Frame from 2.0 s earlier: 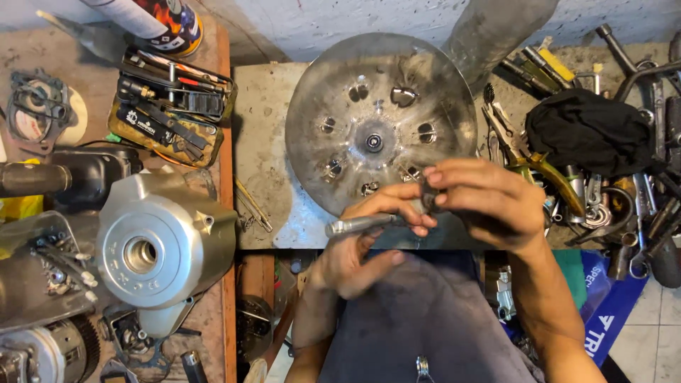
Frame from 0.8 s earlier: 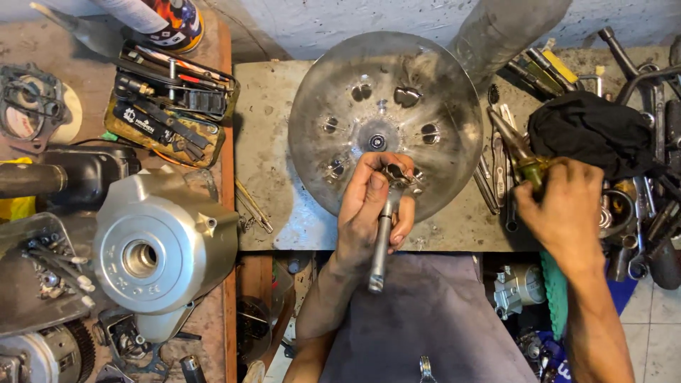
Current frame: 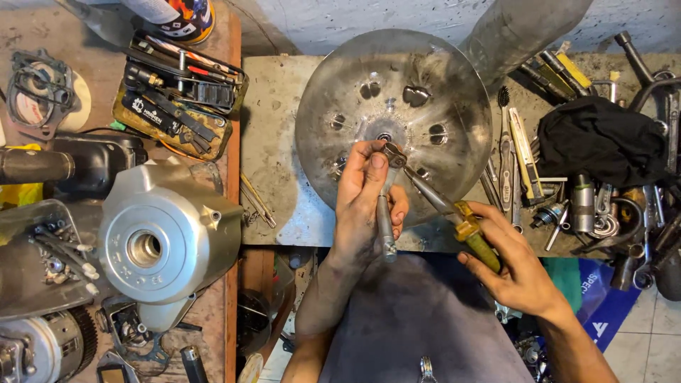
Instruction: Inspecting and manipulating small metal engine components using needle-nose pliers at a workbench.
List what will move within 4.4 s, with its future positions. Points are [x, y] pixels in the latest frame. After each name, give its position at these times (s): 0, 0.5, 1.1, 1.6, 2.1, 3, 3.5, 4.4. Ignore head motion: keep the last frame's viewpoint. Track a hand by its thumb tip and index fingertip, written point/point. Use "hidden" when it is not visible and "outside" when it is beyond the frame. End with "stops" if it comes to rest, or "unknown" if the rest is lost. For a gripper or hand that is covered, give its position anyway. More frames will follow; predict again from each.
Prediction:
yellow-handled needle-nose pliers: [464, 224] [465, 221] [476, 220] [478, 223] [472, 224] [479, 218] [478, 216] [494, 228]
silver metal shaft with lever arm and clevis: [383, 210] [390, 217] [401, 222] [406, 224] [392, 215] [413, 230] [411, 233] [396, 231]
left hand: [376, 156]/[386, 149] [388, 162]/[396, 156] [401, 168]/[412, 154] [406, 173]/[413, 158] [389, 160]/[400, 152] [399, 169]/[403, 166] [395, 177]/[395, 175] [407, 184]/[419, 170]
right hand: [461, 260]/[463, 233] [463, 250]/[471, 229] [476, 244]/[484, 199] [466, 247]/[476, 211] [460, 254]/[464, 214] [484, 247]/[496, 194] [482, 248]/[490, 197] [499, 254]/[492, 201]

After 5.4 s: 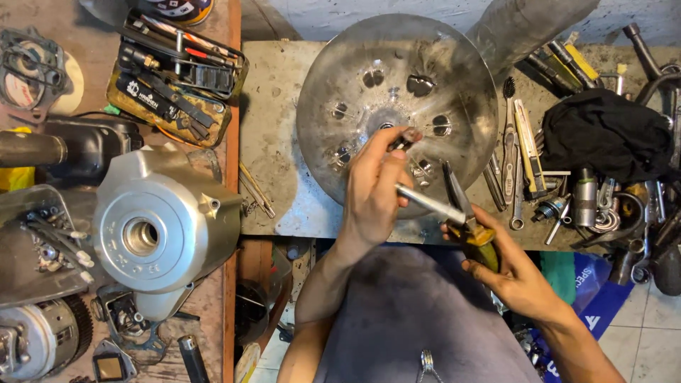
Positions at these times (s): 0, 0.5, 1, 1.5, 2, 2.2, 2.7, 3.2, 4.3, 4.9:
yellow-handled needle-nose pliers: [471, 230] [483, 229] [477, 224] [477, 222] [476, 224] [487, 223] [490, 216] [471, 217] [484, 228] [467, 229]
silver metal shaft with lever arm and clevis: [411, 195] [402, 162] [403, 161] [406, 166] [404, 169] [394, 168] [405, 167] [399, 165] [410, 159] [423, 166]
left hand: [396, 150]/[412, 136] [419, 165]/[418, 133] [423, 163]/[417, 142] [426, 171]/[421, 146] [427, 175]/[423, 154] [437, 192]/[429, 172] [466, 210]/[453, 174] [463, 207]/[454, 181] [397, 166]/[413, 138] [418, 178]/[423, 145]
right hand: [470, 267]/[467, 208] [487, 269]/[479, 211] [476, 259]/[466, 200] [469, 259]/[469, 203] [462, 245]/[468, 198] [486, 237]/[479, 193] [489, 236]/[486, 202] [464, 234]/[463, 196] [468, 250]/[463, 209] [449, 248]/[457, 185]

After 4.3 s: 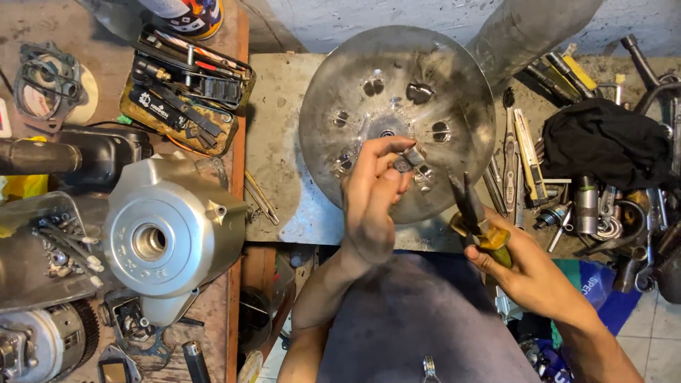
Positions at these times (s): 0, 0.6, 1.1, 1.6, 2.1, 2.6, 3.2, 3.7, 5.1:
yellow-handled needle-nose pliers: [481, 232] [464, 232] [463, 229] [467, 231] [474, 231] [496, 235] [488, 231] [490, 220] [485, 220]
silver metal shaft with lever arm and clevis: [404, 163] [416, 170] [421, 172] [378, 176] [427, 197] [423, 201] [421, 160] [424, 189] [400, 164]
left hand: [391, 170]/[407, 143] [412, 181]/[416, 149] [416, 185]/[424, 154] [449, 195]/[433, 162] [452, 203]/[444, 169] [384, 167]/[403, 148] [418, 175]/[428, 143] [433, 193]/[442, 156] [437, 206]/[434, 191]
right hand: [465, 254]/[461, 213] [446, 251]/[452, 190] [444, 246]/[452, 185] [467, 249]/[458, 203] [469, 251]/[461, 207] [472, 251]/[473, 232] [483, 256]/[488, 206] [492, 249]/[483, 192] [486, 249]/[479, 189]

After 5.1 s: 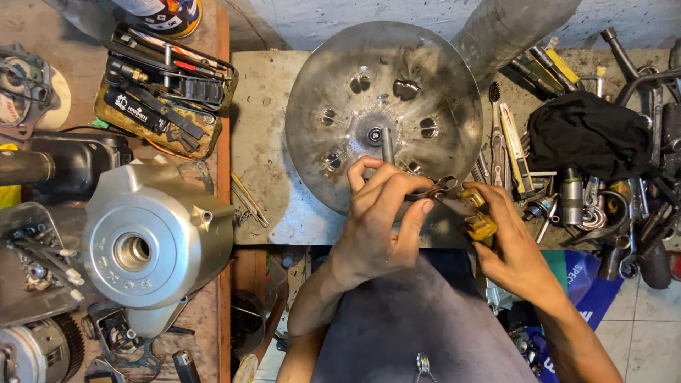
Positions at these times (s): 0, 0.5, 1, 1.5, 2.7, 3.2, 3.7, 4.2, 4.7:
yellow-handled needle-nose pliers: [476, 216] [478, 219] [468, 238] [486, 224] [476, 236] [480, 229] [516, 240] [498, 231] [467, 251]
silver metal shaft with lever arm and clevis: [390, 163] [393, 168] [388, 173] [365, 183] [395, 191] [392, 177] [458, 197] [436, 189] [392, 175]
left hand: [428, 204]/[425, 189] [434, 218]/[430, 207] [434, 225]/[431, 218] [433, 235]/[428, 224] [460, 270]/[445, 249] [462, 246]/[441, 235] [457, 270]/[448, 245] [469, 271]/[474, 242] [459, 253]/[432, 237]
right hand: [478, 244]/[470, 185] [481, 243]/[483, 185] [462, 254]/[461, 207] [491, 240]/[478, 192] [464, 247]/[472, 209] [478, 256]/[469, 194] [487, 207]/[524, 209] [472, 212]/[499, 193] [465, 269]/[449, 221]

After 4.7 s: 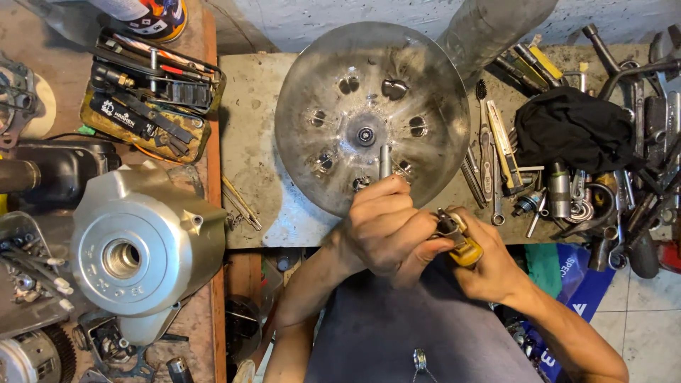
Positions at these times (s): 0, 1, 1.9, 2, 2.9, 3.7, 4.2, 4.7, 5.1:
yellow-handled needle-nose pliers: [461, 245] [449, 268] [449, 248] [449, 245] [447, 235] [523, 222] [491, 218] [466, 222] [488, 221]
silver metal shaft with lever arm and clevis: [385, 170] [387, 177] [367, 186] [368, 184] hidden [429, 220] [415, 200] [386, 171] [401, 205]
left hand: [453, 245]/[426, 231] [422, 249]/[412, 234] [447, 265]/[422, 244] [484, 285]/[412, 247] [457, 208]/[409, 188] [452, 258]/[436, 272] [455, 282]/[433, 268] [432, 252]/[412, 245] [435, 277]/[425, 275]
right hand: [460, 263]/[442, 215] [440, 290]/[422, 230] [431, 259]/[434, 236] [440, 289]/[434, 241] [432, 257]/[438, 225] [506, 181]/[527, 188] [470, 209]/[483, 193] [461, 242]/[452, 184] [471, 236]/[483, 187]

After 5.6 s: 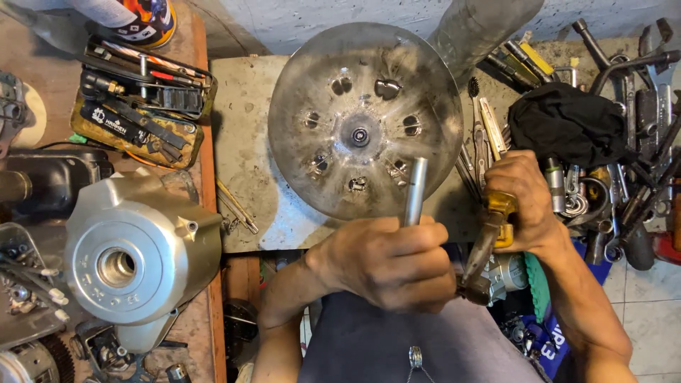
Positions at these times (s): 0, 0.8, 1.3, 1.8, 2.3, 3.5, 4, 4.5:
yellow-handled needle-nose pliers: [497, 220] [498, 223] [489, 223] [486, 223] [484, 192] [440, 199] [431, 213] [434, 206]
silver metal shaft with lever arm and clevis: [413, 205] [404, 225] [405, 231] [394, 210] [399, 130] [369, 69] [347, 127] [341, 144]
left hand: [448, 282]/[431, 276] [436, 268]/[408, 276] [432, 286]/[400, 275] [423, 255]/[402, 262] [409, 215]/[418, 189] [363, 69]/[375, 60] [364, 100]/[377, 97] [358, 103]/[372, 98]
right hand: [472, 222]/[491, 185] [480, 219]/[498, 187] [486, 230]/[488, 178] [494, 241]/[483, 188] [486, 197]/[497, 165] [444, 241]/[422, 190] [444, 269]/[398, 203] [443, 265]/[407, 202]

